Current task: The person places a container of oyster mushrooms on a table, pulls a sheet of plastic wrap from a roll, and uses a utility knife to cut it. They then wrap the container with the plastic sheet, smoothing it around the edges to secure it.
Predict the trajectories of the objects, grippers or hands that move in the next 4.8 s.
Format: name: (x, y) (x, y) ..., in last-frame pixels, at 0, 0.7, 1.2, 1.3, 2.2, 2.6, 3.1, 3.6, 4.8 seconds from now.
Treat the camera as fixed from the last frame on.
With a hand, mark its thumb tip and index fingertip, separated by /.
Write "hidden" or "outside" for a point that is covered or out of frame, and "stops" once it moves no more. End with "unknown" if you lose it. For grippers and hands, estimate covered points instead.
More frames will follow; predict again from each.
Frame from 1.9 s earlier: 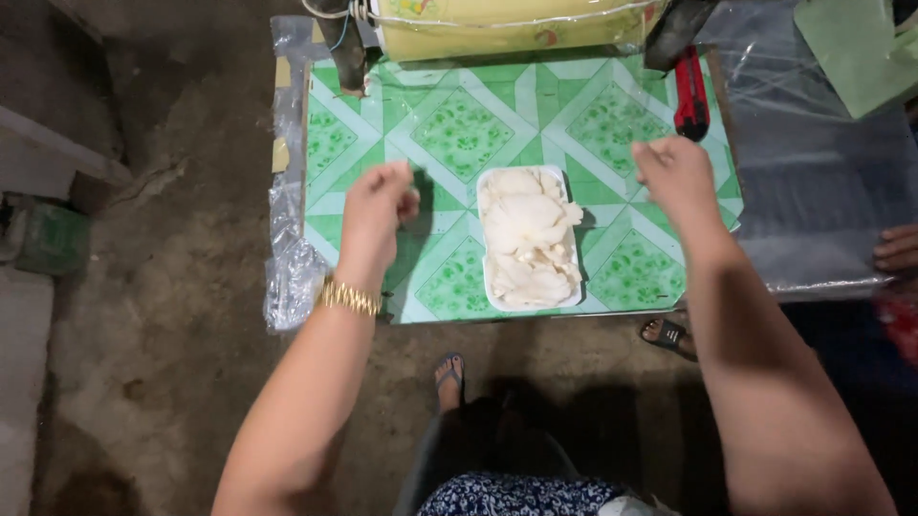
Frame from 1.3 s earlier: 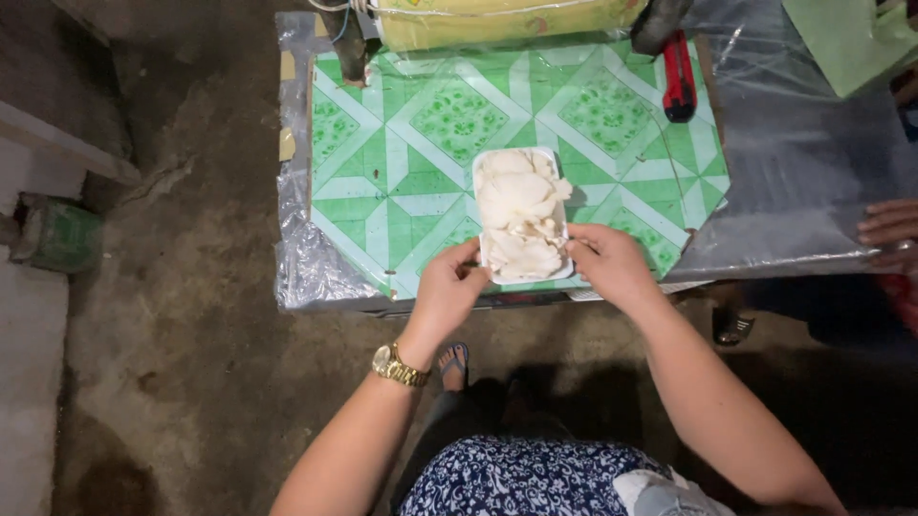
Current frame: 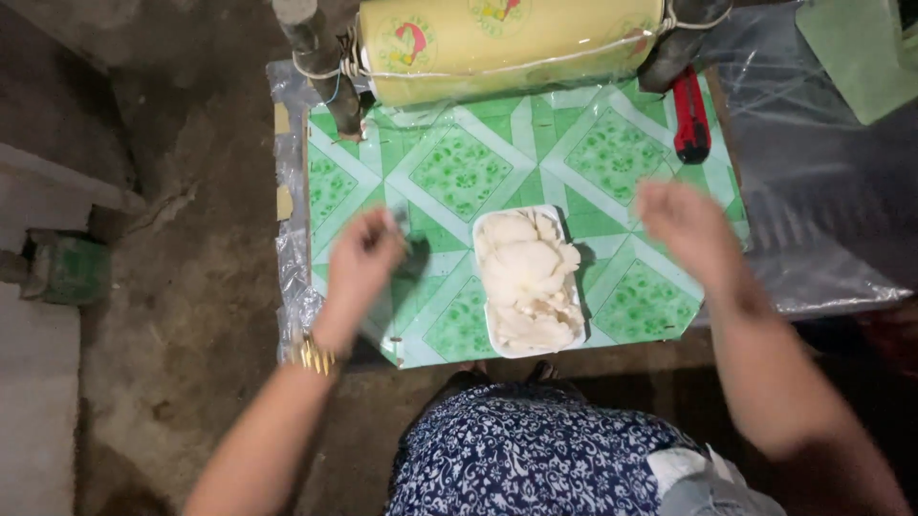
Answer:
red utility knife: (690, 115) (690, 115) (690, 115) (690, 115) (690, 115) (690, 115) (690, 115) (690, 115) (509, 90)
clear plastic wrap sheet: (524, 97) (510, 100) (523, 129) (530, 125) (546, 273) (549, 284) (540, 264) (535, 228) (523, 228)
left hand: (406, 245)/(400, 227) (421, 122)/(407, 119) (428, 161)/(424, 161) (425, 175)/(422, 173) (386, 437)/(380, 451) (421, 472)/(418, 486) (430, 427)/(432, 437) (413, 378)/(410, 402) (391, 120)/(401, 116)
right hand: (637, 201)/(634, 207) (594, 108)/(609, 109) (625, 152)/(630, 146) (640, 156)/(639, 147) (787, 359)/(772, 378) (720, 430)/(717, 436) (664, 396)/(655, 386) (634, 347)/(635, 350) (532, 122)/(519, 100)

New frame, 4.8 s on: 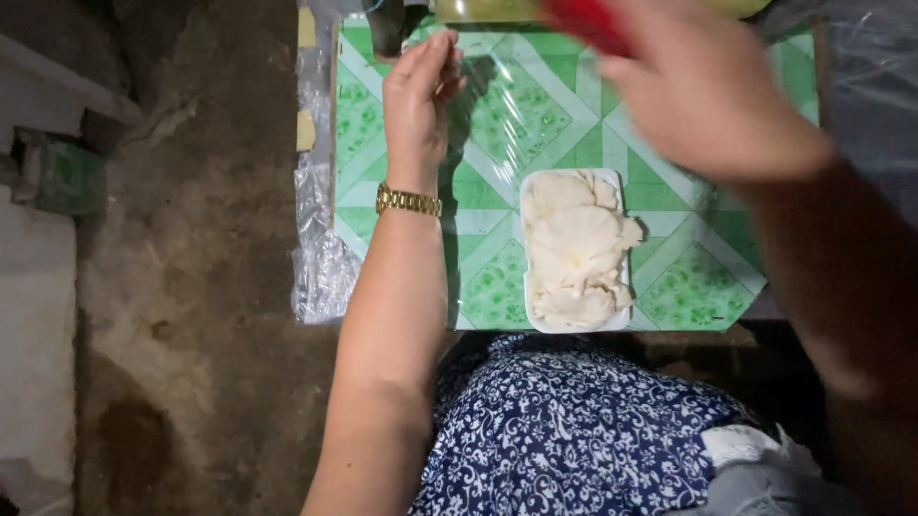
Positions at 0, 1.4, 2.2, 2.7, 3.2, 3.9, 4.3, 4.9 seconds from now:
red utility knife: (588, 23) (599, 2) (619, 157) (657, 198) (586, 109) outside outside outside
clear plastic wrap sheet: (581, 193) (596, 180) (577, 183) (566, 182) (571, 181) (572, 184) (574, 195) (585, 199)
left hand: (444, 44)/(456, 42) (441, 40)/(450, 52) (437, 44)/(440, 48) (433, 47)/(434, 50) (438, 53)/(439, 52) (435, 55)/(439, 65) (436, 57)/(437, 69) (443, 68)/(452, 73)
right hand: (619, 66)/(606, 36) (616, 26)/outside (626, 170)/(593, 184) (643, 228)/(640, 211) (572, 144)/(552, 84) outside (698, 1)/outside outside

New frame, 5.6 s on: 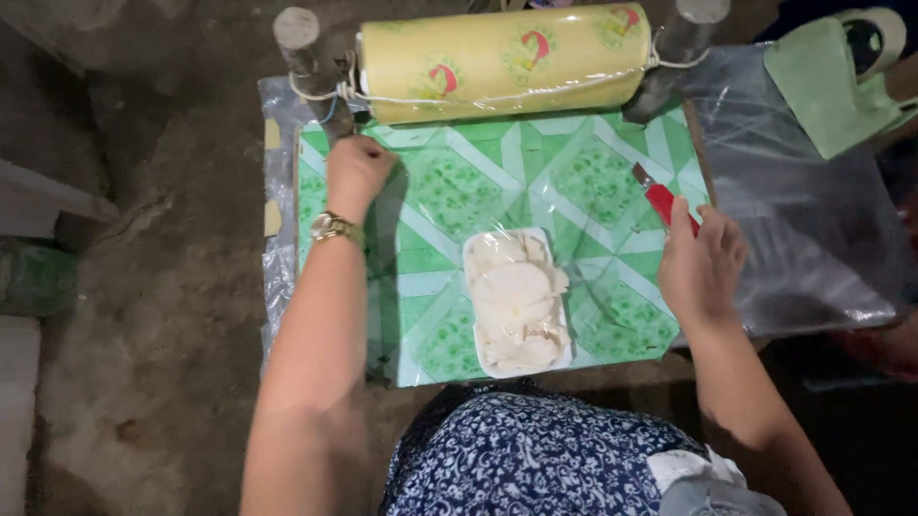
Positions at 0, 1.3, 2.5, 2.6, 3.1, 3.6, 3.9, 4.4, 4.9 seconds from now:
white tray of oyster mushrooms: (516, 302) (546, 316) (564, 310) (569, 307) (571, 318) (583, 308) (588, 309) (571, 338) (555, 312)
red utility knife: (670, 208) (684, 226) stops
clear plastic wrap sheet: (516, 265) (547, 301) (551, 305) (556, 303) (558, 313) (553, 311) (546, 314) (562, 326) (564, 311)
left hand: (387, 156)/(389, 159) (522, 313)/(522, 293) (490, 306)/(516, 314) (505, 310)/(528, 297) (509, 308)/(525, 286) (457, 294)/(465, 301) (428, 296)/(440, 297) (542, 308)/(536, 286) (514, 303)/(521, 299)
right hand: (673, 242)/(678, 206) (597, 315)/(579, 309) (578, 311)/(561, 290) (580, 312)/(563, 292) (581, 318)/(562, 302) (571, 308)/(552, 297) (563, 298)/(543, 289) (563, 286)/(542, 282) (555, 278)/(520, 272)

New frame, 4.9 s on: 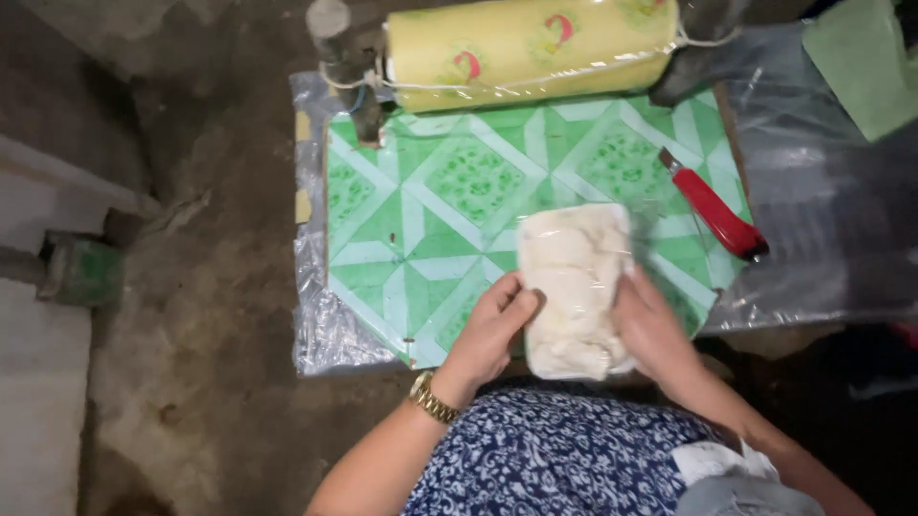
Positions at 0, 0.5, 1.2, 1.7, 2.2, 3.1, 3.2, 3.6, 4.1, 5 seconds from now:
white tray of oyster mushrooms: (577, 291) (546, 314) (524, 299) (531, 310) (554, 325) (449, 242) (456, 243) (490, 285) (536, 304) (577, 279)
clear plastic wrap sheet: (585, 288) (570, 310) (549, 292) (541, 303) (554, 319) (464, 251) (468, 252) (491, 292) (534, 293) (578, 272)
left hand: (535, 281)/(543, 279) (531, 283)/(552, 280) (505, 268)/(516, 266) (501, 288)/(530, 267) (546, 306)/(557, 297) (388, 213)/(436, 192) (400, 218)/(441, 204) (483, 272)/(489, 261) (558, 324)/(530, 271) (572, 302)/(587, 255)
right hand: (576, 253)/(541, 248) (633, 250)/(620, 257) (628, 254)/(613, 265) (593, 255)/(575, 265) (544, 309)/(536, 330) (549, 328)/(545, 310) (532, 317)/(540, 326) (619, 334)/(611, 338) (554, 256)/(560, 231) (608, 296)/(617, 214)

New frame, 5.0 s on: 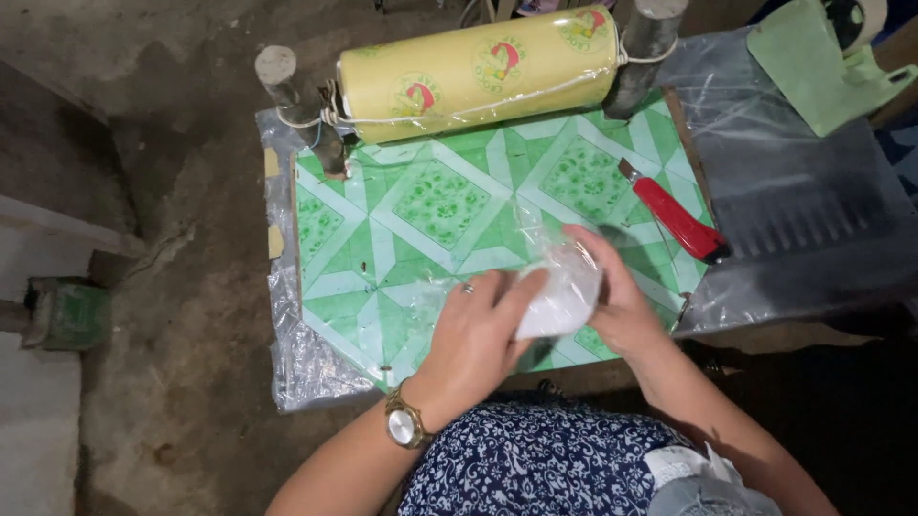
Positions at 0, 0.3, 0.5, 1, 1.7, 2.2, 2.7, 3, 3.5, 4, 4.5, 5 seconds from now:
white tray of oyster mushrooms: (538, 297) (496, 278) (496, 289) (499, 293) (499, 295) (498, 295) (498, 294) (500, 292) (497, 298) (494, 296) (491, 296) (485, 301)
clear plastic wrap sheet: (538, 290) (496, 278) (496, 289) (525, 290) (517, 293) (508, 294) (518, 293) (523, 290) (497, 298) (494, 296) stops
left hand: (533, 320)/(541, 274) (519, 287)/(541, 265) (533, 317)/(541, 271) (549, 284)/(526, 241) (537, 280)/(524, 244) (533, 285)/(531, 249) (533, 276)/(534, 247) (528, 277)/(529, 245) (540, 282)/(529, 248) (528, 289)/(526, 257) (484, 302)/(491, 296) (479, 293)/(476, 261)
right hand: (569, 311)/(575, 229) (591, 287)/(594, 225) (576, 313)/(590, 245) (702, 240)/(702, 243) (610, 269)/(611, 265) (570, 280)/(586, 279) (618, 287)/(619, 294) (668, 255)/(677, 264) (559, 284)/(555, 257) (542, 292)/(518, 268) (542, 331)/(532, 306) (496, 284)/(485, 265)

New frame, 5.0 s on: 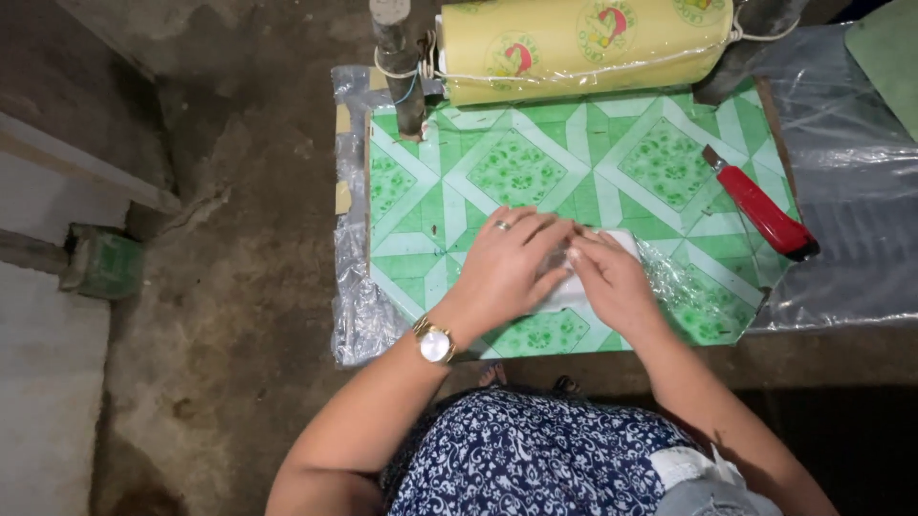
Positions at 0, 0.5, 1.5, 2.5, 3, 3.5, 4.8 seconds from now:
white tray of oyster mushrooms: (568, 272) (566, 266) (569, 269) (568, 265) (568, 268) (575, 256) (585, 266)
left hand: (568, 262)/(570, 228) (498, 271)/(498, 266) (505, 276)/(506, 285) (445, 206)/(450, 187) (494, 276)/(510, 268) (518, 323)/(529, 302) (627, 278)/(625, 245)
right hand: (577, 257)/(566, 237) (575, 238)/(559, 230) (567, 277)/(553, 254) (563, 281)/(551, 259) (557, 285)/(546, 261) (629, 297)/(622, 258) (640, 263)/(628, 233)

